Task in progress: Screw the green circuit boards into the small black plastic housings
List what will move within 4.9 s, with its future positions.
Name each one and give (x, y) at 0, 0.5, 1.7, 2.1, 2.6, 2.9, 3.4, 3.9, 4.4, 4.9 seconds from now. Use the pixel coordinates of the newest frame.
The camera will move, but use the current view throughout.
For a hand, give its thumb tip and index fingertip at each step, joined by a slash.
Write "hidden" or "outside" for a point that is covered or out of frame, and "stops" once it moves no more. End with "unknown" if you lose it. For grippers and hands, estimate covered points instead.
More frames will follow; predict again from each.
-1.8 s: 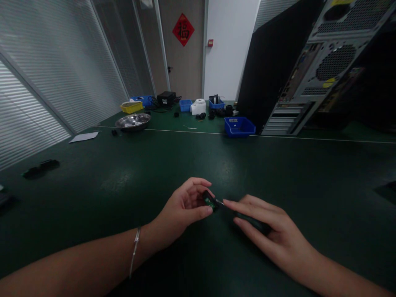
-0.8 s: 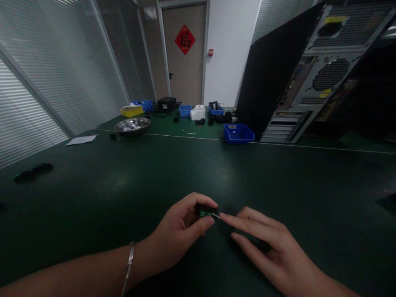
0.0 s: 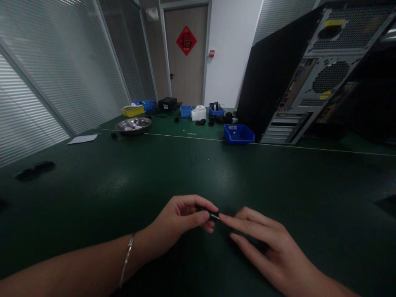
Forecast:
small black plastic housing: (209, 213) (210, 235) (213, 220) (211, 211) (217, 231) (219, 240) (218, 242) (214, 216) (145, 151) (143, 152)
small green circuit board: (213, 226) (220, 243) hidden hidden (231, 232) (225, 244) (223, 247) hidden hidden hidden
green-handled screwdriver: (249, 238) (254, 230) (251, 269) (250, 273) (263, 254) (258, 260) (252, 266) (255, 256) (252, 250) (253, 248)
left hand: (213, 215)/(217, 211) (226, 255)/(225, 246) (221, 241)/(221, 210) (218, 231)/(217, 202) (231, 260)/(221, 221) (237, 281)/(222, 232) (237, 284)/(224, 234) (213, 218)/(217, 204) (144, 153)/(145, 148) (142, 153)/(144, 147)
right hand: (236, 235)/(215, 214) (241, 227)/(224, 207) (247, 280)/(228, 255) (254, 277)/(228, 267) (243, 251)/(234, 230) (237, 259)/(226, 241) (241, 263)/(223, 248) (236, 252)/(223, 226) (237, 253)/(222, 237) (236, 251)/(222, 240)

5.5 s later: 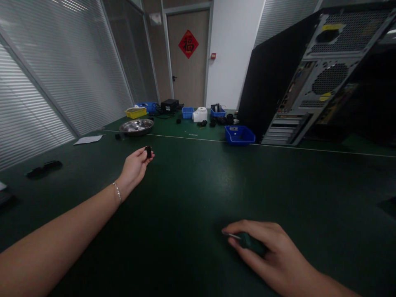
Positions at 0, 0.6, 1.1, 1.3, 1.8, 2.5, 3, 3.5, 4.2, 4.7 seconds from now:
small black plastic housing: (148, 152) (213, 211) (207, 208) (207, 211) (209, 213) (209, 213) (207, 212) (209, 215) (209, 217) (205, 207)
small green circuit board: hidden (211, 213) (207, 210) (207, 212) (209, 213) (209, 212) (208, 212) (209, 214) (210, 217) (203, 208)
green-handled screwdriver: (251, 243) (252, 234) (248, 236) (249, 234) (249, 236) (249, 234) (247, 237) (246, 238) (246, 239) (248, 233)
left hand: (148, 153)/(151, 148) (208, 210)/(220, 207) (211, 222)/(221, 207) (211, 220)/(220, 208) (213, 222)/(222, 211) (214, 224)/(220, 212) (209, 219)/(217, 209) (213, 224)/(220, 214) (215, 228)/(223, 216) (210, 217)/(210, 202)
right hand: (235, 246)/(220, 235) (238, 235)/(222, 212) (235, 234)/(216, 212) (235, 232)/(217, 209) (234, 232)/(216, 210) (235, 235)/(218, 213) (233, 235)/(215, 214) (235, 242)/(217, 223) (233, 240)/(216, 223) (234, 238)/(219, 222)

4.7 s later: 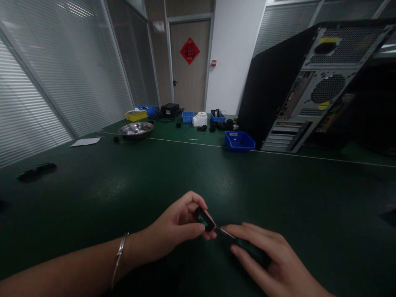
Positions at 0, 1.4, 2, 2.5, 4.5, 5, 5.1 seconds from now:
left hand: (211, 231)/(210, 214) (212, 235)/(220, 219) (216, 231)/(221, 221) (216, 227)/(220, 220) (210, 244)/(218, 221) stops
right hand: (235, 254)/(220, 236) (236, 249)/(218, 224) stops

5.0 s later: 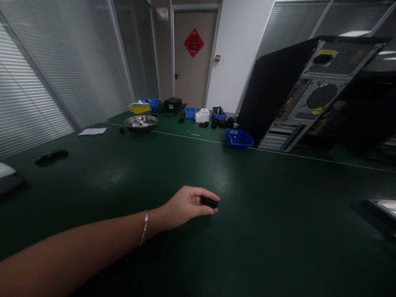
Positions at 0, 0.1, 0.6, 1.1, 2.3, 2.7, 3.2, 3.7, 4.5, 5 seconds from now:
small black plastic housing: (209, 202) (209, 201) (209, 201) (211, 202) (212, 212) (212, 207) (213, 209) (212, 216) (215, 218) (175, 153)
small green circuit board: hidden hidden (198, 251) (220, 210) (221, 213) (222, 210) (225, 207) (219, 220) (218, 222) (213, 208)
green-handled screwdriver: hidden hidden (215, 240) (238, 208) (238, 214) (238, 212) (242, 209) (238, 220) (236, 221) (241, 212)
left hand: (214, 215)/(220, 200) (214, 214)/(220, 200) (216, 213)/(220, 200) (218, 213)/(214, 198) (221, 229)/(224, 215) (220, 220)/(221, 211) (219, 222)/(223, 208) (221, 239)/(226, 205) (222, 229)/(228, 207) (173, 155)/(173, 148)

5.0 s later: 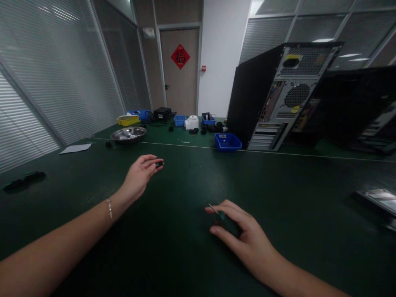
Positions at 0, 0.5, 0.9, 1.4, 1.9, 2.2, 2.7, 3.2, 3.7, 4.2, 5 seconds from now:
small black plastic housing: (159, 164) (157, 167) (191, 204) (192, 206) (191, 207) (191, 207) (191, 208) (191, 207) (192, 208) (190, 207) (188, 201)
small green circuit board: (197, 222) (193, 209) (190, 201) (191, 204) (191, 205) (191, 206) (190, 205) (190, 205) (190, 206) (190, 206) (190, 202)
left hand: (157, 166)/(157, 159) (156, 167)/(156, 161) (195, 209)/(199, 199) (195, 214)/(199, 203) (195, 215)/(199, 204) (196, 216)/(199, 205) (196, 213)/(198, 204) (196, 215)/(199, 204) (195, 213)/(199, 204) (196, 214)/(199, 204) (191, 211)/(192, 194)
right hand: (212, 227)/(204, 212) (210, 224)/(202, 213) (214, 218)/(207, 198) (213, 221)/(200, 207) (212, 220)/(198, 208) stops

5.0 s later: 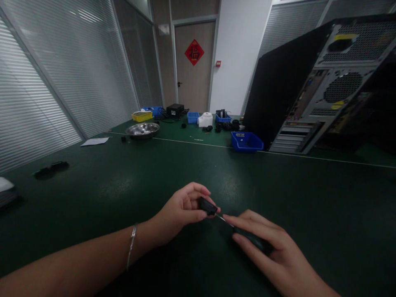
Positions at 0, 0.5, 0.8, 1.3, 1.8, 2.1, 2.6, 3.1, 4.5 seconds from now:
small black plastic housing: (207, 206) (211, 202) (211, 204) (212, 210) (209, 211) (209, 211) (210, 206) (210, 211) (214, 214)
left hand: (212, 218)/(212, 198) (210, 209)/(217, 202) (213, 210)/(219, 210) (213, 214)/(217, 217) (213, 218)/(212, 218) (215, 218)/(215, 218) (215, 209)/(218, 205) (212, 208)/(217, 211) (212, 209)/(218, 212)

